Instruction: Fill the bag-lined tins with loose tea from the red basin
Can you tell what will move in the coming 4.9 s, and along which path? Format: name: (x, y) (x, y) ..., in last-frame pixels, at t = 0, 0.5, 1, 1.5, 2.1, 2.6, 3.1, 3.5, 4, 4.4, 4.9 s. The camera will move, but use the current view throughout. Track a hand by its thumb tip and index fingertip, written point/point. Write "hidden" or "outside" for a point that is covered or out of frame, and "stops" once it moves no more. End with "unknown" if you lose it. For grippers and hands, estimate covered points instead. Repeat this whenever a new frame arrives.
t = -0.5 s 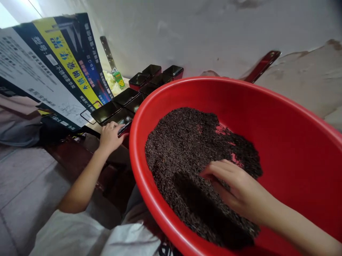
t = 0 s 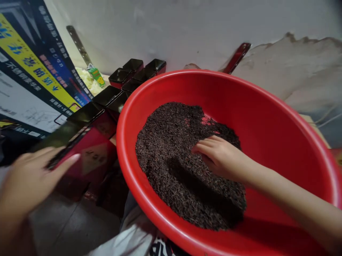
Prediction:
red tea tin with gold diamond label: (84, 155) (150, 138) (197, 126) (194, 126) (198, 126) (207, 117) (203, 120) (197, 125) (202, 123) stops
black rectangular tin lid: (67, 137) (140, 130) (198, 124) (195, 124) (198, 123) (176, 90) (158, 115) (169, 117) (169, 117) hidden hidden
translucent plastic liner bag: hidden hidden hidden hidden hidden (207, 119) (204, 122) (201, 128) (202, 123) (203, 129) (210, 129)
right hand: (201, 150)/(193, 154) (213, 132)/(224, 104) (202, 138)/(214, 109) (196, 138)/(208, 114) (198, 137)/(212, 113) (205, 133)/(225, 109) (204, 136)/(220, 109) (200, 137)/(210, 112) (207, 132)/(220, 111) (207, 131)/(218, 110) unknown

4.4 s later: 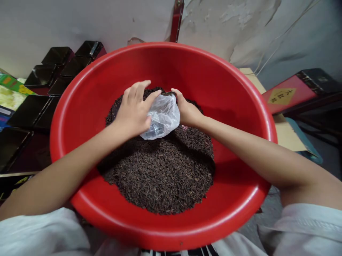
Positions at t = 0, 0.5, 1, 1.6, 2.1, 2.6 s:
translucent plastic liner bag: (161, 116) (162, 116) (156, 118) (153, 118) (155, 122) (156, 120)
left hand: (150, 113)/(160, 97) (138, 83)/(146, 93) (149, 114)/(158, 111) (145, 99)/(149, 105) (146, 119)/(170, 108) (151, 107)/(155, 110)

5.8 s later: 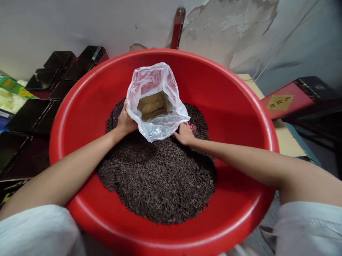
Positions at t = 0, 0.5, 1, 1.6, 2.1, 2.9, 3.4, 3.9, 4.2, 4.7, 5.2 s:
red tea tin with gold diamond label: hidden (155, 117) (155, 114) (160, 116) (160, 116) (153, 108) (157, 108) (160, 118) (160, 114) (159, 114) (158, 115)
translucent plastic liner bag: hidden (162, 115) (162, 111) (169, 116) (169, 113) (167, 93) (166, 96) (170, 114) (169, 110) (169, 109) (168, 112)
right hand: (170, 131)/(175, 125) (159, 151)/(159, 135) (164, 163)/(160, 146) (161, 167)/(165, 162) (180, 184)/(172, 167) (156, 111)/(156, 90) (148, 167)/(152, 144) (151, 147)/(151, 142) (163, 165)/(158, 148) (163, 170)/(164, 161) (161, 125)/(161, 120)

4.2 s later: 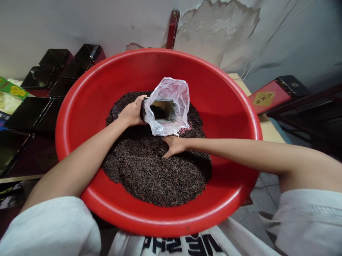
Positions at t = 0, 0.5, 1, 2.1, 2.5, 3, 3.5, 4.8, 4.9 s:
red tea tin with gold diamond label: (159, 111) (158, 111) (157, 112) (155, 105) (157, 103) (153, 100) (155, 104) (156, 107) (156, 107)
translucent plastic liner bag: (167, 107) (167, 106) (166, 109) (164, 92) (168, 90) (160, 83) (163, 93) (167, 95) (167, 95)
left hand: (145, 121)/(148, 100) (146, 121)/(147, 100) (147, 122)/(149, 100) (148, 117)/(141, 93) (149, 118)/(144, 94) (148, 116)/(141, 94) (145, 116)/(143, 102) (147, 118)/(145, 97) (148, 119)/(146, 96)
right hand: (164, 158)/(157, 144) (165, 161)/(165, 153) (164, 118)/(163, 114) unknown

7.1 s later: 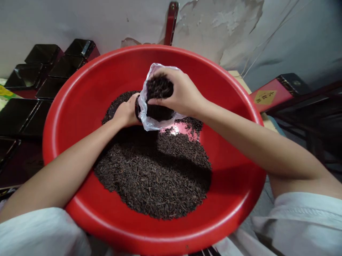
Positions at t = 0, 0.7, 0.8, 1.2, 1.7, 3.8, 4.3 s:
red tea tin with gold diamond label: (153, 108) (153, 106) (151, 102) (147, 96) (142, 87) (155, 109) (154, 108)
translucent plastic liner bag: (158, 99) (164, 91) (159, 86) (156, 76) (151, 61) (166, 99) (164, 98)
right hand: (148, 100)/(148, 86) (175, 134)/(175, 128) (179, 118)/(183, 112) unknown

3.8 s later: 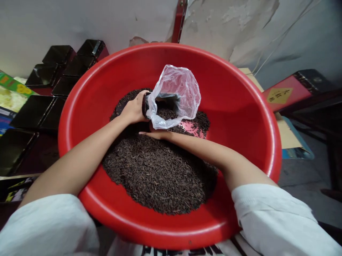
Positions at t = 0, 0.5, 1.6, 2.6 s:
translucent plastic liner bag: (173, 97) (171, 96) (163, 99) (170, 98)

